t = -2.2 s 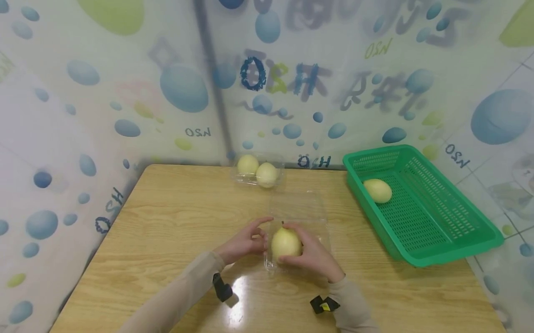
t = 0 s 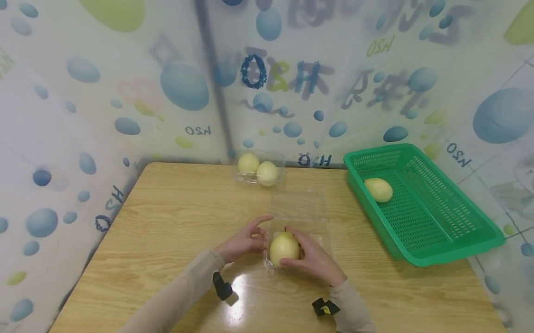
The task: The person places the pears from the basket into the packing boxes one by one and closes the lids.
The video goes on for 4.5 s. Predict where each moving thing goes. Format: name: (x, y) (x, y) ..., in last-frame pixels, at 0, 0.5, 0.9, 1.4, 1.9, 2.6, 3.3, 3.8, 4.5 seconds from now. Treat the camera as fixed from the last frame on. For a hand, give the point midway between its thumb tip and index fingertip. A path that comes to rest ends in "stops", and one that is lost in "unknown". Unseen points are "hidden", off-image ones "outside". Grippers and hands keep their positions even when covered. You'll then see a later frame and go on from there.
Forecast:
right hand: (279, 243) (291, 237) (301, 235) (314, 232) (327, 228) (341, 227) (357, 217) (367, 208) (379, 199)

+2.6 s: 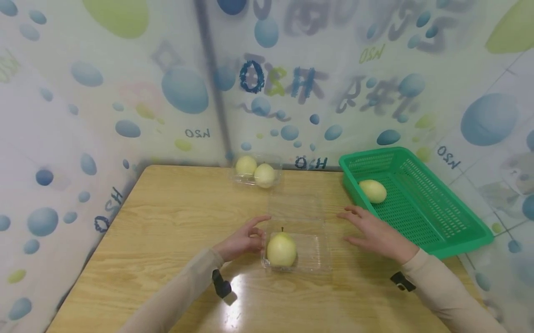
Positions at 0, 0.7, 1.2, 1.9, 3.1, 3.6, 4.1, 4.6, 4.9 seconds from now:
right hand: (336, 226) (352, 216) (361, 207) (373, 199) (360, 193) (362, 192) (362, 188) (363, 184) (363, 183)

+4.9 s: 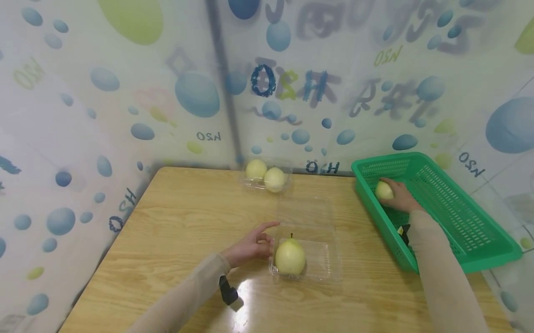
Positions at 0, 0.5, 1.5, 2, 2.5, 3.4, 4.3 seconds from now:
yellow pear: (385, 191) (387, 192) (387, 183) (391, 179) (391, 175) (375, 178) (365, 195)
right hand: (377, 189) (378, 188) (379, 178) (383, 173) (382, 169) (367, 173) (358, 190)

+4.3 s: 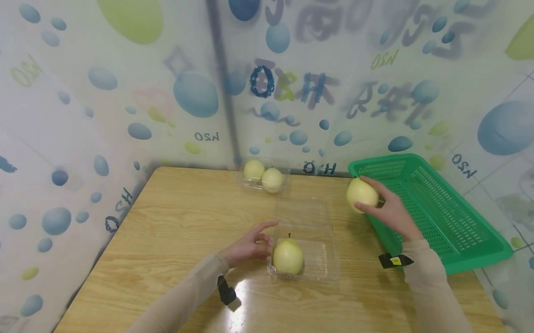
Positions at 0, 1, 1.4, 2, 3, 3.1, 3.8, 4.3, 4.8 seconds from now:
yellow pear: (362, 195) (354, 213) (347, 222) (335, 236) (320, 251) (319, 252) (317, 255) (318, 255) (313, 261)
right hand: (355, 190) (348, 206) (341, 216) (327, 230) (310, 248) (309, 250) (307, 253) (313, 248) (325, 235)

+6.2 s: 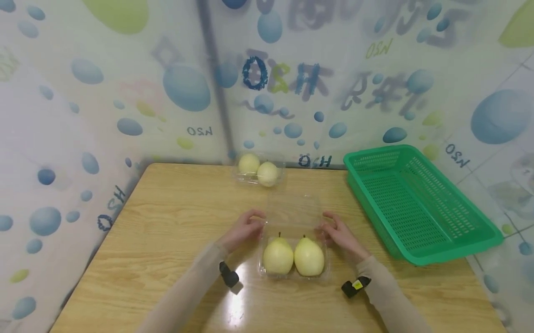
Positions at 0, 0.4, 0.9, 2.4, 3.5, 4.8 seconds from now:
left hand: (261, 221) (259, 223) (257, 223) (251, 209) (249, 219) (254, 238)
right hand: (319, 219) (318, 220) (316, 218) (326, 212) (327, 226) (321, 241)

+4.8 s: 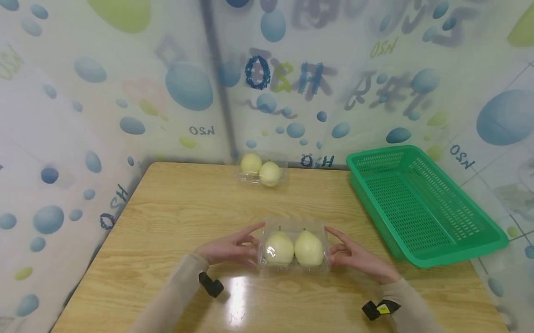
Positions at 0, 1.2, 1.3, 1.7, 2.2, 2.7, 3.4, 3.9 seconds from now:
yellow pear: (279, 250) (280, 234) (280, 233) (280, 229) stops
yellow pear: (309, 250) (309, 234) (308, 233) (308, 230) stops
clear plastic clamshell box: (294, 247) (294, 232) (294, 230) (294, 227) stops
left hand: (256, 238) (261, 227) (261, 226) (261, 223) stops
right hand: (323, 242) (320, 230) (319, 229) stops

